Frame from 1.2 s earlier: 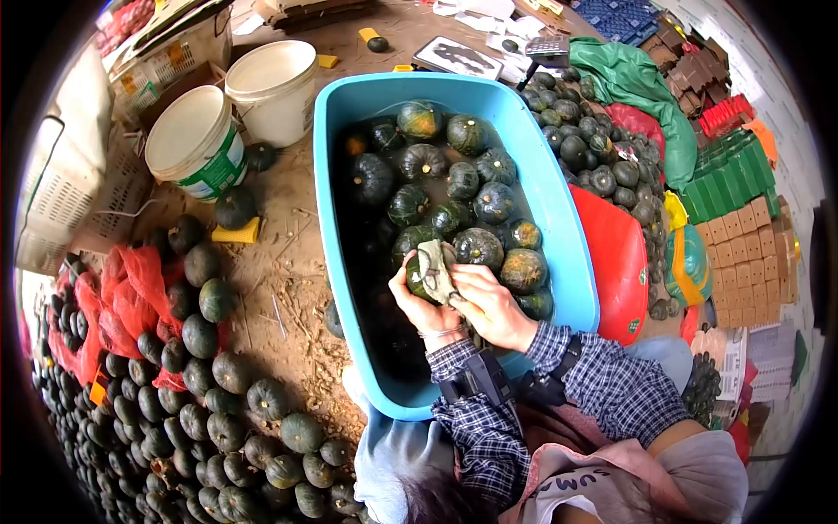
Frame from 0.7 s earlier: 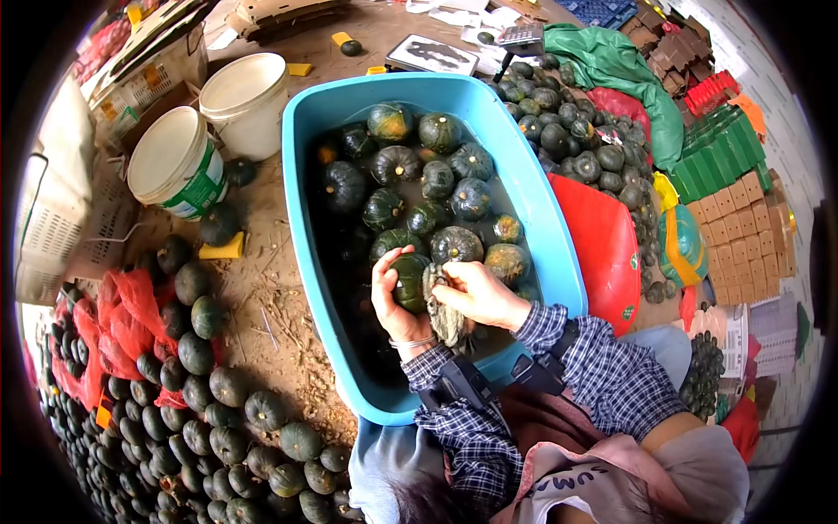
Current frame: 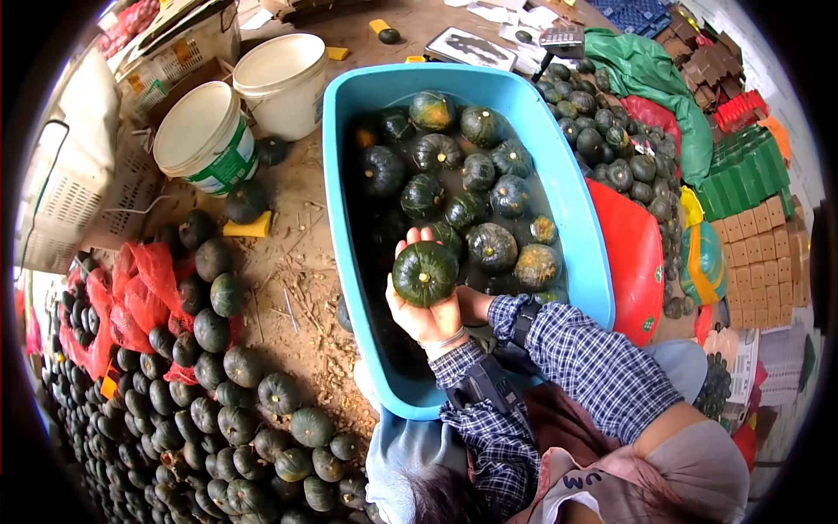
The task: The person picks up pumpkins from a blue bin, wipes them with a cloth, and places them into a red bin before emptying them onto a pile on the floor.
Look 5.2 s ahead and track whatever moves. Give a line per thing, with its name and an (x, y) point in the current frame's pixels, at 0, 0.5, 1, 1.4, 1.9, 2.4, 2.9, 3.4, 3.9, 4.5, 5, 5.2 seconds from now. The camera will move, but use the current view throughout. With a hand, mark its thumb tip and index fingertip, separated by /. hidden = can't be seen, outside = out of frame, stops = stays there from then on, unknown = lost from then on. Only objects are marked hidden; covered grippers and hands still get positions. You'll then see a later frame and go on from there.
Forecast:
small dark green pumpkin: (424, 272) (432, 272) (448, 277) (456, 296) (605, 259) hidden hidden hidden hidden hidden hidden hidden
grey-green wiping cloth: (456, 277) (434, 256) (474, 277) (497, 326) (504, 302) (504, 302) (501, 291) (498, 282) (496, 274) (427, 259) (481, 280) (485, 279)
green pumpkin with yellow patch: (443, 238) (443, 238) (443, 238) (443, 238) (443, 238) (443, 238) (443, 238) (438, 247) (438, 251) (438, 263) (462, 258) (451, 251)
left hand: (389, 273)/(394, 240) (408, 257)/(416, 260) (432, 255)/(426, 245) (422, 249)/(446, 251) (397, 272)/(405, 269) (397, 293)/(424, 293) (376, 298)/(387, 243) (434, 259)/(425, 256) (446, 245)/(430, 244) (402, 255)/(421, 236) (412, 247)/(430, 225) (390, 258)/(420, 226)
right hand: (429, 301)/(419, 299) (448, 292)/(440, 261) (467, 233)/(448, 235) (485, 277)/(475, 287) (634, 248)/(613, 239) (608, 245)/(610, 236) (473, 292)/(465, 269) (465, 329)/(455, 312) (508, 243)/(502, 235) (447, 281)/(431, 252) (470, 228)/(455, 221) (493, 235)/(475, 221)

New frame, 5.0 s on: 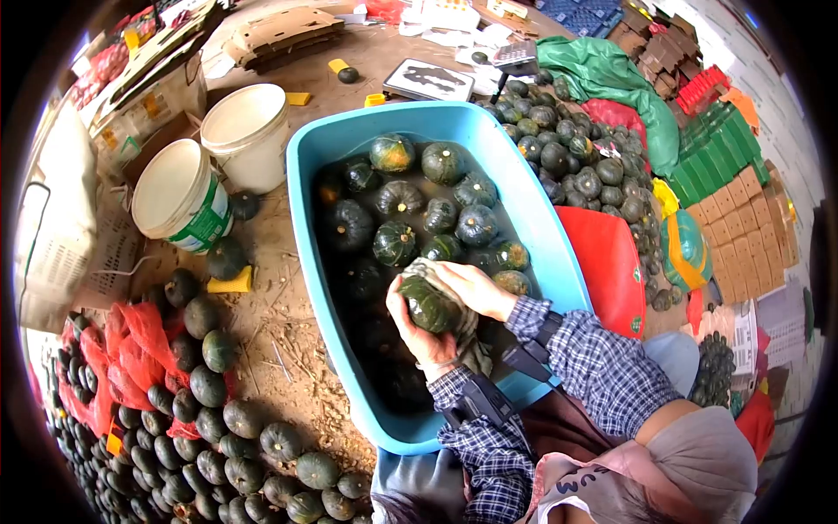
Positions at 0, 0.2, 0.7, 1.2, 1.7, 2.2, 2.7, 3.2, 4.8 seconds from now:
grey-green wiping cloth: (458, 314) (462, 313) (477, 350) (477, 350) (477, 350) (477, 350) (477, 350) (477, 350) hidden
green pumpkin with yellow patch: (431, 303) (422, 297) (438, 304) (438, 304) (448, 310) (483, 327) (642, 327) (694, 336) (711, 361)
left hand: (385, 295)/(400, 271) (365, 309)/(391, 273) (356, 323)/(404, 276) (353, 329)/(397, 280) (348, 334)/(393, 277) (362, 325)/(396, 266) (476, 314)/(446, 303) (498, 340)/(463, 318) (523, 329)/(521, 306)
right hand: (439, 268)/(424, 263) (461, 274)/(443, 261) (474, 286)/(453, 265) (475, 281)/(455, 271) (478, 296)/(453, 283) (502, 335)/(478, 288) (643, 322)/(623, 319) (688, 338)/(680, 326) (713, 355)/(704, 352)

